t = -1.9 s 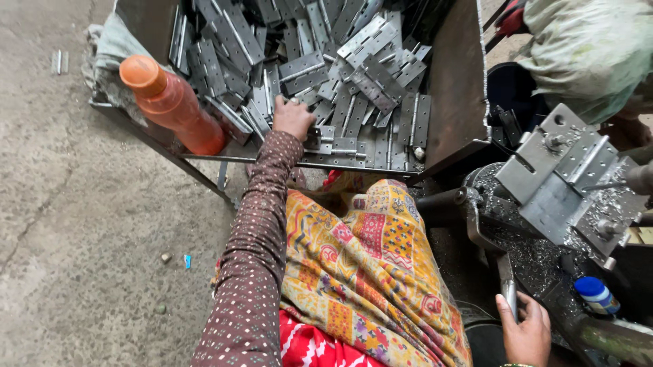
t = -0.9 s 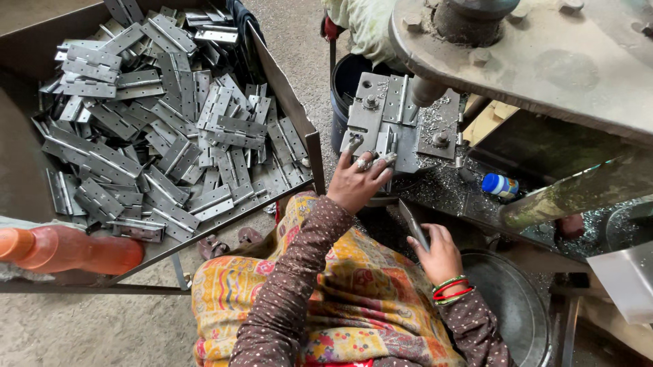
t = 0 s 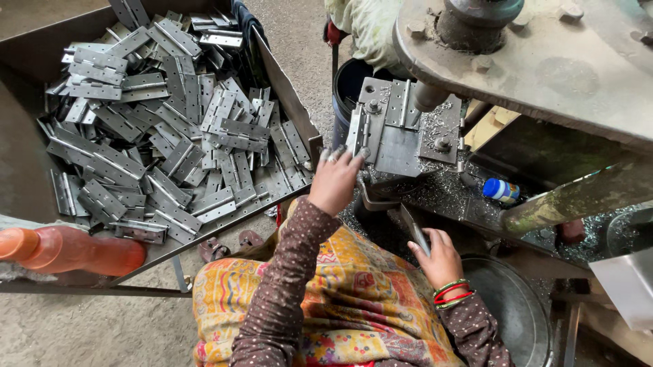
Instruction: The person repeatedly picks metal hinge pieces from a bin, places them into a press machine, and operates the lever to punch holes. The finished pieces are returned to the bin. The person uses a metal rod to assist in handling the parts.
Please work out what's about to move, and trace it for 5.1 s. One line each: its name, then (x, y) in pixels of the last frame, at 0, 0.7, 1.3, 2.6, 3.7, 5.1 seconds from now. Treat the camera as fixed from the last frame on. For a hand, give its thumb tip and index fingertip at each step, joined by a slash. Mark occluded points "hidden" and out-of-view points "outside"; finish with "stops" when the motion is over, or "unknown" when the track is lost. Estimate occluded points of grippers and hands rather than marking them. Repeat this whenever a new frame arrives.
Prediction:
metal press lever: (414, 229) (414, 231) (412, 231) (402, 237) (408, 235) (420, 228)
steel hinge: (362, 133) (367, 135) (385, 145) (400, 127) (406, 101) (383, 122)
left hand: (350, 174)/(362, 152) (357, 149)/(353, 138) (395, 167)/(374, 149) (393, 150)/(391, 138) (397, 124)/(395, 123) (394, 123)/(389, 126)
right hand: (411, 242)/(426, 231) (411, 244)/(426, 232) (404, 251)/(426, 235) (399, 252)/(413, 245) (403, 252)/(419, 247) (428, 237)/(443, 223)

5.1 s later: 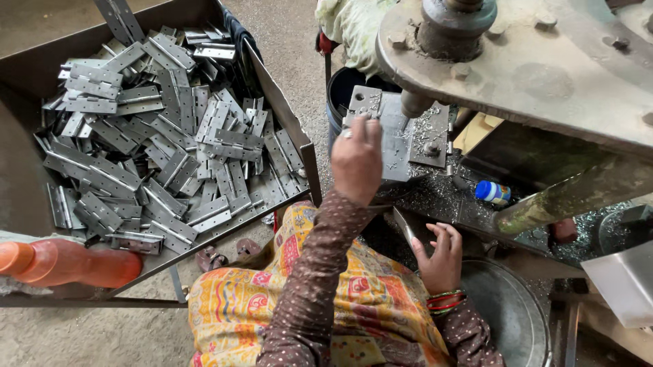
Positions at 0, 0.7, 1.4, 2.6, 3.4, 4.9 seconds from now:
metal press lever: (406, 230) (398, 226) (393, 241) (393, 241) (395, 237) (401, 224)
steel hinge: (363, 127) (388, 154) (386, 141) (390, 119) (388, 103) (388, 103)
left hand: (375, 129)/(371, 131) (397, 177)/(379, 162) (385, 169)/(375, 159) (379, 154)/(379, 145) (373, 151)/(373, 143) (226, 153)/(227, 145)
right hand: (414, 238)/(429, 225) (408, 237)/(422, 224) (388, 259)/(405, 249) (385, 258)/(402, 247) (386, 254)/(399, 246) (399, 240)/(412, 223)

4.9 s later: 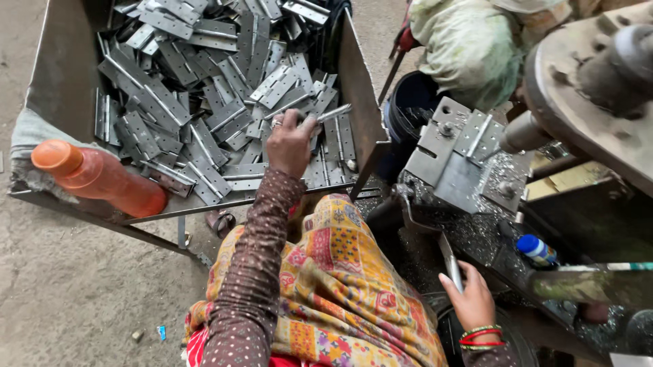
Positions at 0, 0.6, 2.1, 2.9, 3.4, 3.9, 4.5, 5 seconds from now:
metal press lever: (450, 262) (454, 272) (440, 262) (422, 273) (437, 269) (443, 263) (445, 266) (461, 282)
steel hinge: (324, 115) (391, 143) (477, 165) (473, 167) (484, 155) (491, 141) (489, 145) (495, 241)
left hand: (307, 127)/(311, 120) (385, 163)/(394, 148) (455, 188)/(453, 179) (456, 187)/(454, 177) (464, 181)/(460, 175) (463, 172)/(459, 173) (462, 177)/(458, 175) (467, 233)/(470, 224)
right hand: (442, 277)/(460, 264) (445, 284)/(463, 272) (428, 285)/(443, 288) (416, 283)/(430, 283) (429, 286)/(441, 287) (434, 289)/(446, 297) (441, 283)/(455, 286) (477, 281)/(493, 276)

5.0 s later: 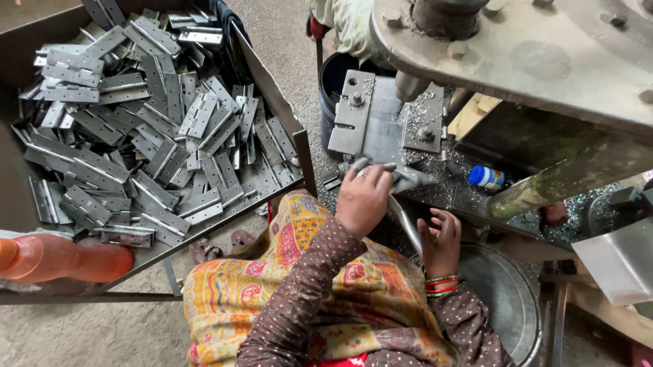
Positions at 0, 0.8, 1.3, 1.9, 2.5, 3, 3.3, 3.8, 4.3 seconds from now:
metal press lever: (409, 226) (405, 216) (393, 227) (395, 228) (398, 223) (403, 217) (397, 227) (411, 215) (412, 207)
steel hinge: (402, 178) (378, 135) (383, 130) (384, 117) (390, 102) (391, 92) stops
left hand: (384, 181)/(383, 172) (387, 154)/(360, 139) (378, 148)/(373, 139) (379, 134)/(375, 121) (384, 129)/(379, 119) (380, 126)/(379, 119) (383, 122)/(380, 118) (263, 139)/(247, 130) (230, 146)/(222, 127)
right hand: (421, 220)/(435, 210) (415, 221)/(426, 213) (388, 241)/(403, 237) (392, 243)/(410, 234) (393, 243)/(404, 237) (398, 242)/(415, 242) (390, 240)/(404, 234) (407, 233)/(422, 228) (404, 225)/(420, 216)

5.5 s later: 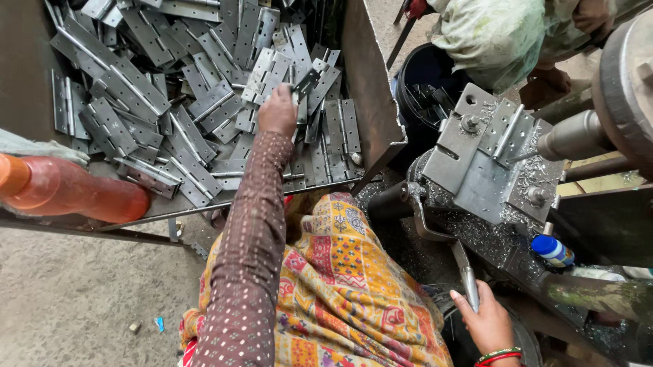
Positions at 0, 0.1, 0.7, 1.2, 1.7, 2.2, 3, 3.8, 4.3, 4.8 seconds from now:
metal press lever: (465, 275) (466, 274) (464, 279) (459, 280) (431, 274) (429, 272) (434, 271) (449, 269) (458, 279) (460, 280)
steel hinge: (304, 84) (301, 88) (470, 183) (495, 204) (496, 193) (494, 169) (511, 156) (515, 150) (506, 223) (525, 212)
left hand: (293, 100)/(288, 96) (293, 98)/(287, 96) (454, 198)/(482, 177) (485, 238)/(471, 214) (480, 213)/(473, 194) (472, 194)/(472, 177) (479, 189)/(477, 176) (482, 187)/(477, 181) (468, 242)/(466, 194) (504, 220)/(505, 210)
right hand: (454, 293)/(467, 287) (454, 293)/(467, 287) (452, 299)/(469, 290) (448, 299)/(468, 289) (419, 286)/(437, 281) (423, 288)/(439, 283) (422, 288)/(440, 281) (442, 293)/(462, 287) (449, 296)/(469, 288) (451, 299)/(466, 288)

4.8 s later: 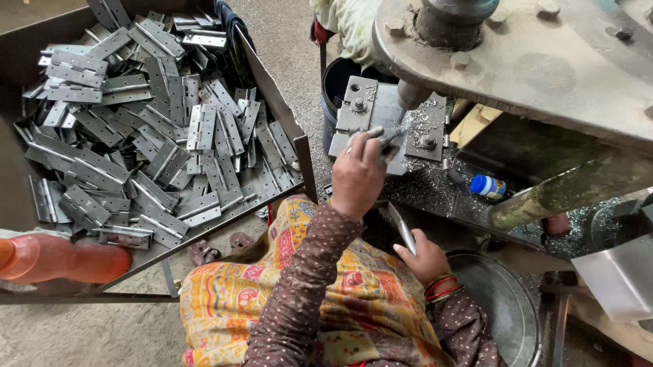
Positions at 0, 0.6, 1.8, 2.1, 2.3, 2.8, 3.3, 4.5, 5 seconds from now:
metal press lever: (402, 228) (401, 230) (393, 233) (400, 223) (391, 235) (398, 236) (410, 229) (401, 210) (401, 218)
steel hinge: (388, 143) (384, 155) (385, 125) (389, 110) (389, 113) (391, 103) stops
steel hinge: (202, 127) (202, 127) (202, 127) (202, 127) (202, 127) (202, 127) (202, 127) (193, 106) (285, 132)
left hand: (380, 155)/(376, 147) (392, 176)/(372, 156) (376, 154)/(372, 144) (380, 145)/(379, 138) (381, 143)/(380, 136) (378, 137)/(376, 131) (341, 167)/(339, 147) (180, 132)/(177, 123) (268, 155)/(271, 147)
right hand: (397, 246)/(412, 235) (394, 249)/(413, 235) (384, 251)/(400, 241) (395, 249)/(415, 244) (386, 250)/(401, 245) (392, 252)/(408, 247) (409, 247)/(419, 247) (410, 220)/(415, 212) (410, 230)/(415, 222)

